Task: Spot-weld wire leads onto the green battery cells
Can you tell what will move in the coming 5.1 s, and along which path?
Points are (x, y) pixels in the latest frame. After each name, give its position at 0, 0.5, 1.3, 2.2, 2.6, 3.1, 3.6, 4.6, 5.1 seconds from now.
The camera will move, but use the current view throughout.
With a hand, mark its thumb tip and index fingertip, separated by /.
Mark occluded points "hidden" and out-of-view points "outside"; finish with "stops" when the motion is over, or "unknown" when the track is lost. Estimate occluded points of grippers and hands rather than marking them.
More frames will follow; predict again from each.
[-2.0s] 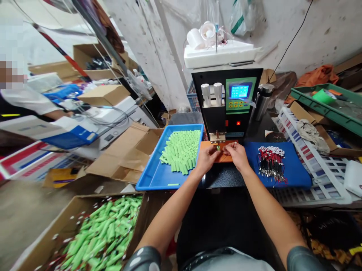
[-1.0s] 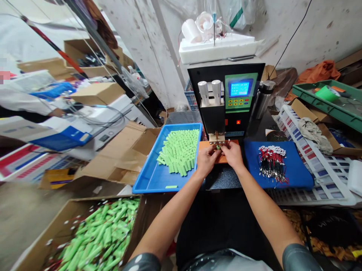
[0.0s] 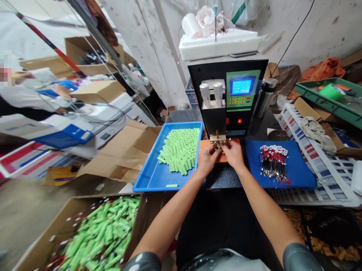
red and black wire lead: (226, 142) (227, 145) (225, 157) (222, 165) (227, 153) (225, 145) stops
right hand: (221, 144)/(221, 144) (224, 148)/(226, 149) (219, 161)/(220, 162) (222, 163)/(224, 168) (228, 150)/(228, 150) (221, 143)/(224, 148) stops

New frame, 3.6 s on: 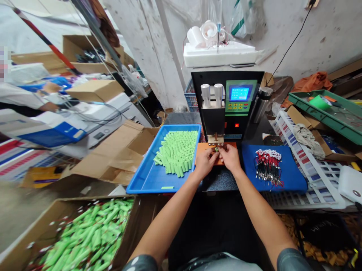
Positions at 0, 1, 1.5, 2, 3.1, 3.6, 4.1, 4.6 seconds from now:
green battery cell: (217, 150) (216, 150) (216, 150) (216, 149) (191, 175) hidden hidden hidden
red and black wire lead: (221, 147) (221, 147) (221, 147) (221, 147) (197, 179) hidden hidden hidden
red and black wire lead: hidden hidden hidden hidden hidden (268, 149) (245, 156) (226, 165)
left hand: (218, 153)/(219, 150) (217, 152)/(219, 150) (217, 152)/(219, 150) (217, 152)/(218, 151) (195, 180)/(193, 178) unknown
right hand: (217, 146)/(220, 152) (217, 145)/(219, 150) (218, 146)/(219, 150) (217, 146)/(219, 151) (261, 150)/(261, 156) (276, 141)/(274, 146) (249, 151)/(250, 156) (232, 159)/(232, 165)

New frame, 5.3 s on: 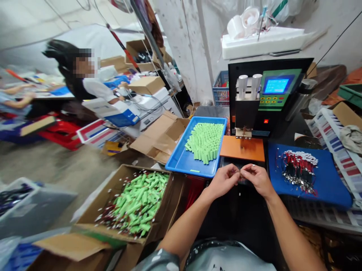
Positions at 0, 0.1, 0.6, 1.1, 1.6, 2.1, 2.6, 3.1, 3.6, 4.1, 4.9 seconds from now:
red and black wire lead: (240, 172) (248, 168) (252, 168) (255, 168) (256, 167) (255, 165) (258, 152) (252, 142) (250, 141) stops
green battery cell: hidden hidden hidden hidden (224, 136) (223, 136) (238, 145) (244, 144) stops
left hand: (240, 173)/(238, 175) (227, 165)/(225, 167) (208, 160)/(203, 158) (207, 159)/(204, 160) (228, 139)/(230, 139) (227, 139)/(229, 135) (243, 149)/(242, 145) stops
right hand: (241, 172)/(242, 172) (243, 170)/(244, 171) (246, 167)/(246, 171) (249, 167)/(250, 170) (253, 163)/(253, 167) (252, 162)/(252, 166) (257, 149)/(256, 151) (247, 139)/(248, 141) (246, 140)/(246, 141) stops

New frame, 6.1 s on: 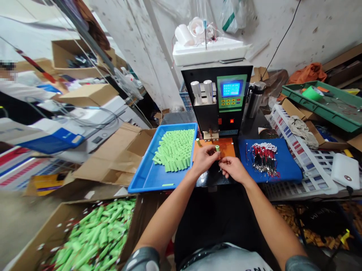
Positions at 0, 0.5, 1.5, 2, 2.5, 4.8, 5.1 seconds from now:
red and black wire lead: (220, 160) (218, 157) (218, 142) (217, 141) (217, 142) hidden hidden
green battery cell: (218, 149) (212, 152) (212, 144) (213, 144) (213, 144) hidden hidden
red and black wire lead: hidden hidden hidden hidden hidden (252, 144) (243, 149)
left hand: (221, 152)/(221, 152) (215, 153)/(215, 150) (213, 147)/(215, 146) (213, 148)/(215, 146) (213, 147)/(215, 145) (147, 194)/(146, 181) (231, 167)/(229, 162)
right hand: (218, 164)/(220, 166) (220, 155)/(221, 158) (215, 141)/(217, 145) (213, 140)/(215, 144) (213, 140)/(214, 144) (253, 135)/(254, 138) (246, 140)/(247, 143)

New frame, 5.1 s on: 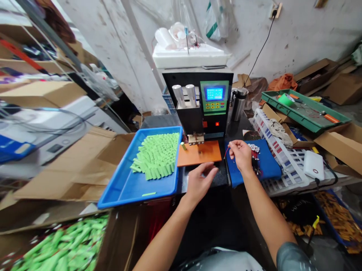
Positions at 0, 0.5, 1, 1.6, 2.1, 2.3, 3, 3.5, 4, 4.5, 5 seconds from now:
green battery cell: (184, 147) (184, 147) (182, 146) (198, 148) (199, 149) (199, 149) (199, 149) (199, 149) (199, 149) (202, 152) (199, 158)
red and black wire lead: (227, 151) (210, 158) (213, 160) (211, 150) (205, 144) (204, 144) (204, 144) (205, 144) (205, 144) (206, 159) (205, 164)
left hand: (216, 169)/(214, 164) (207, 161)/(207, 165) (187, 151)/(184, 150) (201, 152)/(201, 150) (200, 152)/(201, 148) (200, 151)/(201, 149) (199, 151)/(201, 148) (199, 151)/(201, 148) (201, 152)/(201, 150) (204, 155)/(203, 158) (201, 155)/(201, 153)
right hand: (230, 142)/(231, 145) (212, 154)/(212, 153) (210, 159)/(212, 160) (210, 148)/(212, 150) (200, 144)/(201, 145) (199, 145)/(200, 145) (199, 145)/(199, 145) (200, 145)/(199, 145) (202, 144)/(204, 147) (203, 164)/(205, 165) (206, 162)/(208, 166)

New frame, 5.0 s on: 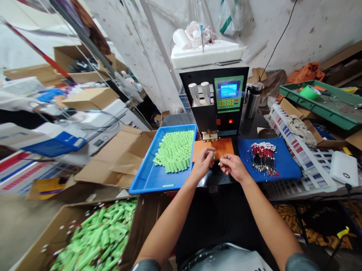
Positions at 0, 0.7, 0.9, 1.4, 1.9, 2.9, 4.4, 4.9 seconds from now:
green battery cell: (213, 155) (212, 146) (211, 146) (212, 146) (212, 146) (211, 145) hidden hidden
red and black wire lead: (218, 161) (217, 144) (217, 143) (216, 143) (216, 143) (216, 142) hidden hidden
left hand: (215, 151)/(215, 150) (214, 149)/(215, 150) (213, 149)/(215, 146) (213, 149)/(214, 146) (213, 148)/(214, 146) (213, 149)/(214, 146) (172, 199)/(180, 190) unknown
right hand: (220, 159)/(222, 163) (216, 143)/(219, 146) (214, 142)/(217, 144) (213, 142)/(215, 145) (213, 142)/(215, 144) (213, 142)/(214, 145) (245, 148)/(248, 151) (244, 149)/(247, 152)

